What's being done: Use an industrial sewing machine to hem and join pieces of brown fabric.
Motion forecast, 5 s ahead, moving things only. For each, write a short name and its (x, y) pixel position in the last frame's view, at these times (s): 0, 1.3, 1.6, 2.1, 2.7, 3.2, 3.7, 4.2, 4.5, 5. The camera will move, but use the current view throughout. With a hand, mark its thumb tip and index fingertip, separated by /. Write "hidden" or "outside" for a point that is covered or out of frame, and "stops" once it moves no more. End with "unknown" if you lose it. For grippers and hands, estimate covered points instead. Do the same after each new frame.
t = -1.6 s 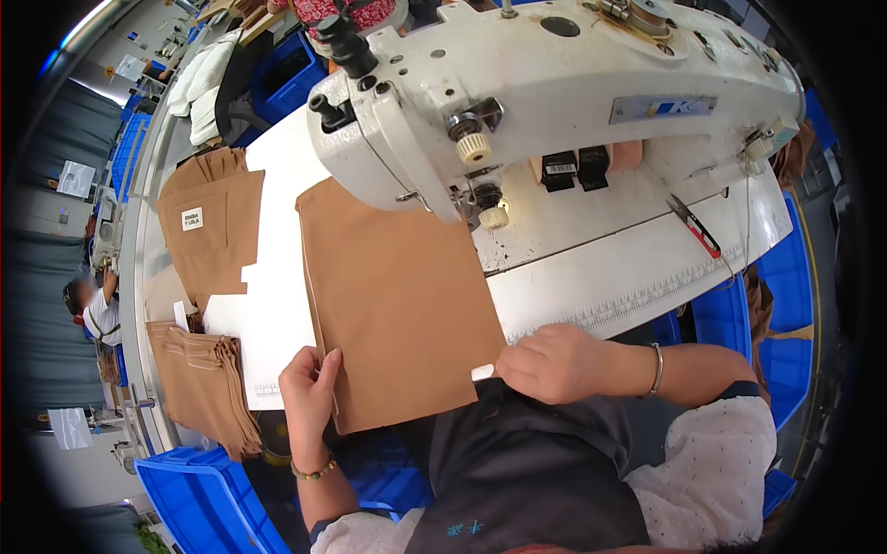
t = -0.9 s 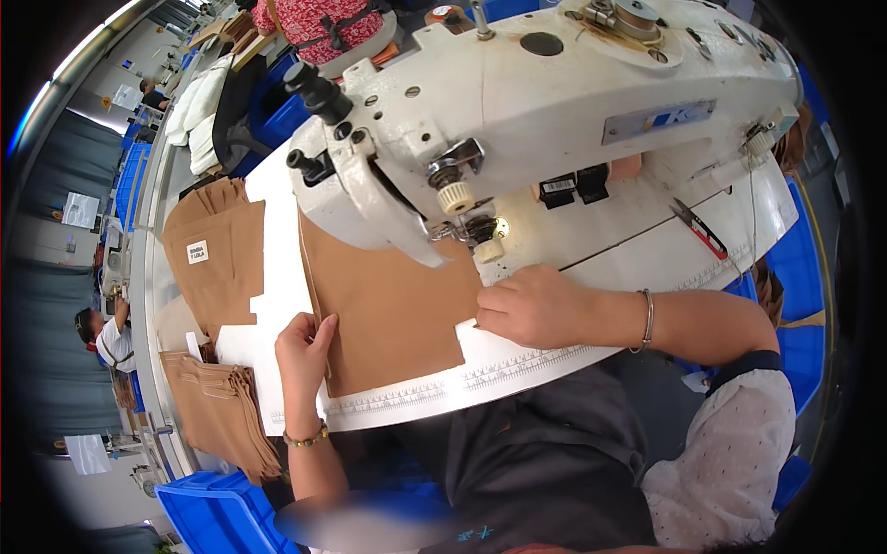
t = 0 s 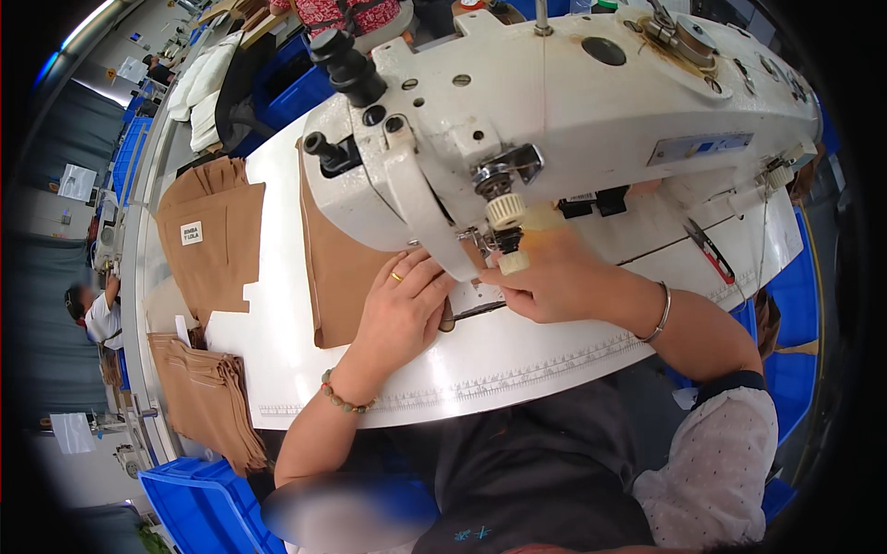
brown fabric bag lining: (358, 263) (358, 335) (377, 343) (388, 337) (384, 324) (385, 322) (374, 316) (373, 321) (380, 320) (382, 321)
left hand: (437, 293)/(459, 266) (437, 291)/(419, 280) (445, 278)/(436, 273) (456, 260)/(441, 256) (453, 245)/(441, 230) (451, 239)/(442, 220) (494, 387)/(484, 364) (477, 391)/(480, 387) (478, 394)/(484, 386) (475, 395)/(484, 380)
right hand: (503, 288)/(492, 281) (493, 373)/(471, 344) (488, 337)/(485, 326) (494, 331)/(496, 324) (497, 314)/(496, 308) (497, 311)/(501, 305) (510, 390)/(502, 381) (521, 387)/(510, 381) (531, 388)/(523, 381) (527, 386)/(515, 380)

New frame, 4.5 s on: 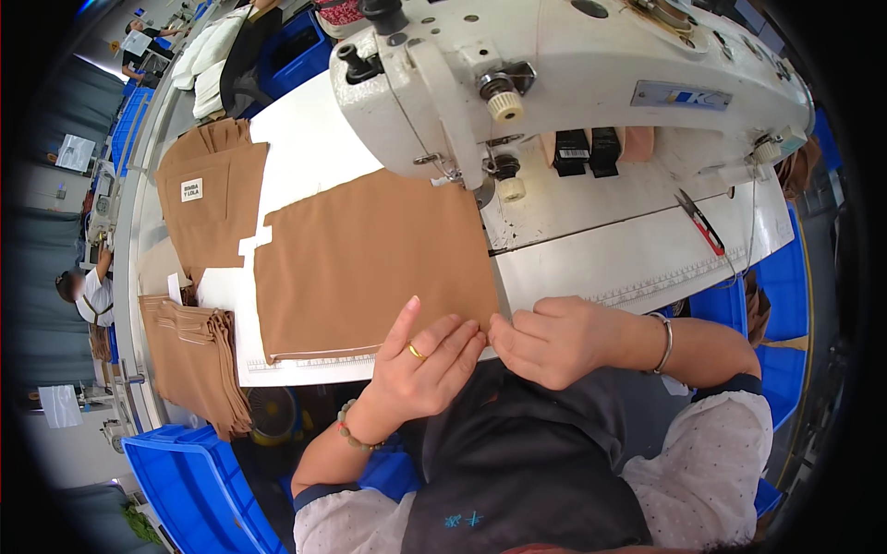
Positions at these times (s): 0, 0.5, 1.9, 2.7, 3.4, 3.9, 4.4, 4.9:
brown fabric bag lining: (374, 266) (377, 267) (346, 239) (320, 218) (320, 214) (316, 200) (309, 196) (327, 214)
left hand: (470, 347)/(476, 338) (467, 346)/(476, 332) (459, 262)/(452, 218) (453, 235)/(457, 217) (448, 253)/(460, 236) (437, 234)/(456, 216) (432, 217)/(441, 205) (373, 251)/(354, 253)
right hand: (523, 342)/(515, 333) (519, 340)/(507, 331) (491, 282)/(498, 274) (488, 225)/(470, 223) (509, 239)/(500, 234) (506, 228)/(508, 219) (505, 226)/(512, 220) (490, 250)/(486, 234)

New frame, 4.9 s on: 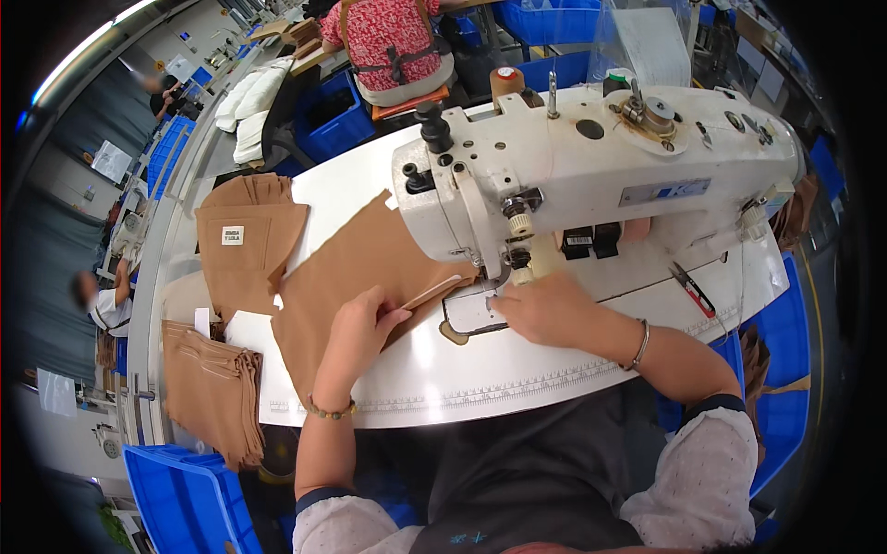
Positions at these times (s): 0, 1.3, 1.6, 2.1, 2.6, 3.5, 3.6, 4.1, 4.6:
brown fabric bag lining: (363, 277) (441, 398) (445, 423) (448, 445) (445, 443) (409, 325) (408, 323) (407, 318) (403, 317)
left hand: (402, 314)/(385, 314) (416, 364)/(412, 359) (419, 394)/(419, 389) (427, 411)/(421, 384) (419, 391)/(417, 386) (468, 290)/(465, 281) (469, 281)/(465, 271) (470, 273)/(461, 258) (465, 265)/(460, 250)
right hand: (505, 320)/(502, 306) (475, 432)/(481, 395) (476, 380)/(492, 383) (491, 399)/(481, 359) (502, 407)/(483, 398) (494, 360)/(500, 353) (497, 362)/(501, 353) (502, 353)/(499, 336) (500, 337)/(504, 329)

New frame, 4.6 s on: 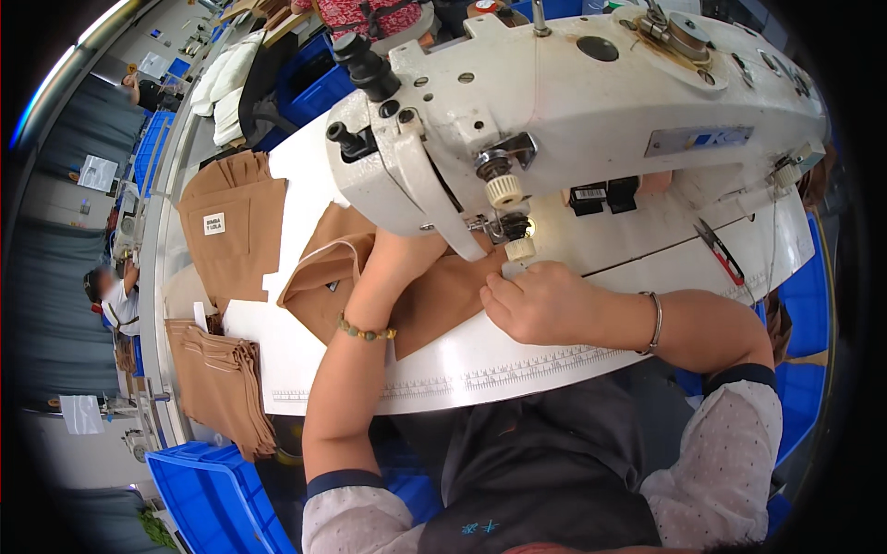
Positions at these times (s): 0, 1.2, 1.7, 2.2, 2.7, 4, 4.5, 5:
brown fabric bag lining: (399, 291) (384, 281) (356, 260) (386, 254) (279, 191) (414, 355) (426, 368) (400, 363)
left hand: (465, 227)/(459, 210) (471, 293)/(485, 261) (455, 245)/(461, 235) (310, 183)/(309, 170) (233, 267)/(230, 237) (348, 321)/(355, 333) (390, 342)/(384, 334) (336, 344)/(338, 336)
right hand: (508, 307)/(512, 298) (518, 325)/(509, 301) (504, 282)/(506, 271) (507, 284)/(509, 274) (507, 282)/(507, 269) (468, 356)/(505, 347) (473, 339)/(471, 325) (448, 403)/(410, 395)

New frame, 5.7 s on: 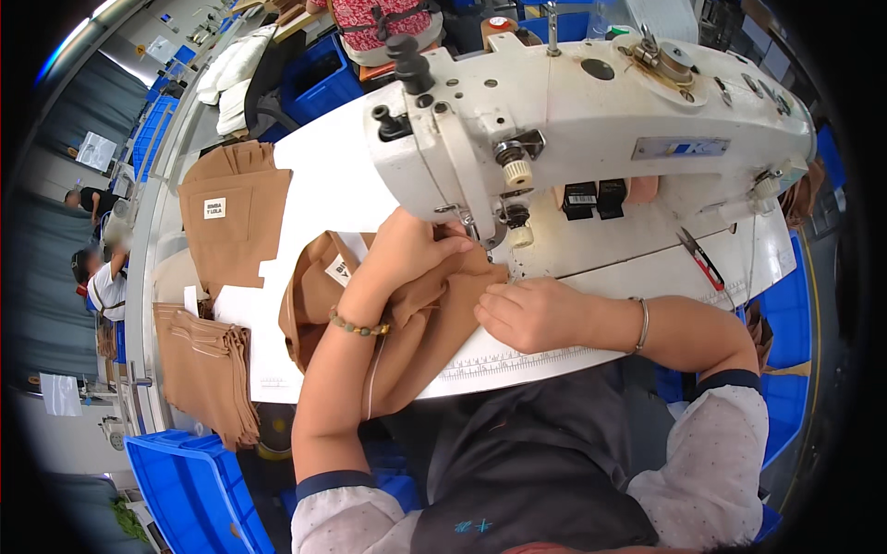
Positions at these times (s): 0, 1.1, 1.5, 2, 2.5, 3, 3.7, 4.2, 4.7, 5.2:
brown fabric bag lining: (402, 319) (399, 304) (373, 290) (360, 265) (351, 255) (352, 255) (368, 319) (362, 319) (431, 333) (642, 377)
left hand: (468, 244)/(461, 232) (438, 229)/(436, 207) (470, 297)/(478, 260) (466, 258)/(467, 229) (460, 235)/(455, 230) (461, 239)/(453, 226) (321, 366)/(303, 346) (242, 353)/(256, 333) (320, 317)/(312, 329) (322, 308)/(315, 306)
right hand: (501, 321)/(503, 312) (497, 308)/(503, 303) (505, 312)/(498, 295) (501, 283)/(494, 264) (501, 276)/(502, 269) (504, 278)/(491, 257) (416, 274)/(408, 265) (470, 270)/(461, 276) (543, 324)/(541, 292) (697, 402)/(685, 372)

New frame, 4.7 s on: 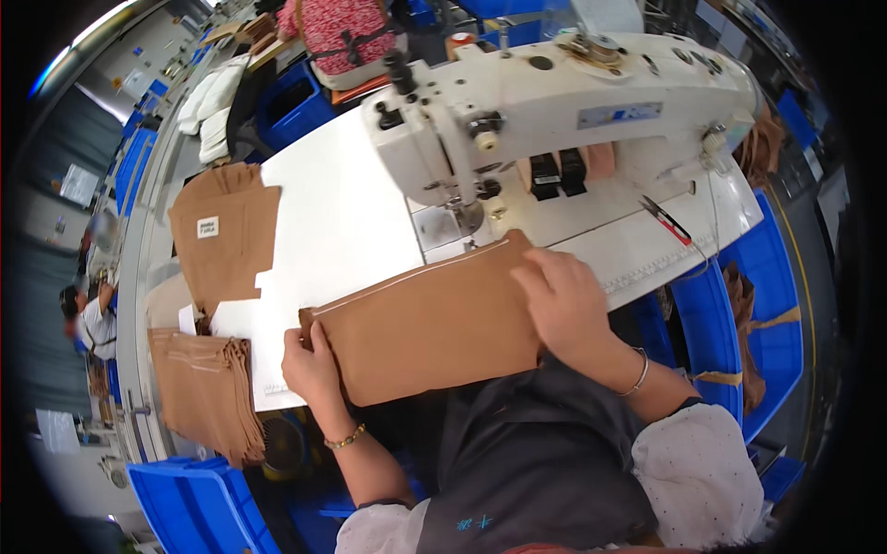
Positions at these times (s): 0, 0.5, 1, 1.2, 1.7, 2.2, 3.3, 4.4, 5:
brown fabric bag lining: (423, 321) (625, 327) (740, 331) (733, 323) hidden hidden hidden hidden hidden
brown fabric panel with logo pocket: (226, 238) (226, 238) (226, 238) (226, 238) (226, 238) (231, 247) (350, 326) (472, 296) (479, 324)
brown fabric panel with white edge line: (200, 388) (200, 388) (200, 388) (200, 388) (200, 388) (200, 388) (237, 379) (383, 329) (390, 328)
left hand: (314, 324)/(307, 338) (315, 315)/(307, 315) (325, 320)/(316, 320) (311, 317)/(302, 318) (339, 323)/(331, 322) (267, 288)/(259, 284) (247, 331)/(253, 343) (453, 264)/(424, 253) (450, 269)/(432, 263)
right hand: (525, 296)/(519, 264) (685, 343)/(666, 316) (733, 376)/(735, 357) (729, 350)/(726, 339) (736, 295)/(730, 301) (744, 282)/(745, 288) (458, 352)/(440, 314) (465, 400)/(457, 361) (460, 256)/(461, 271)

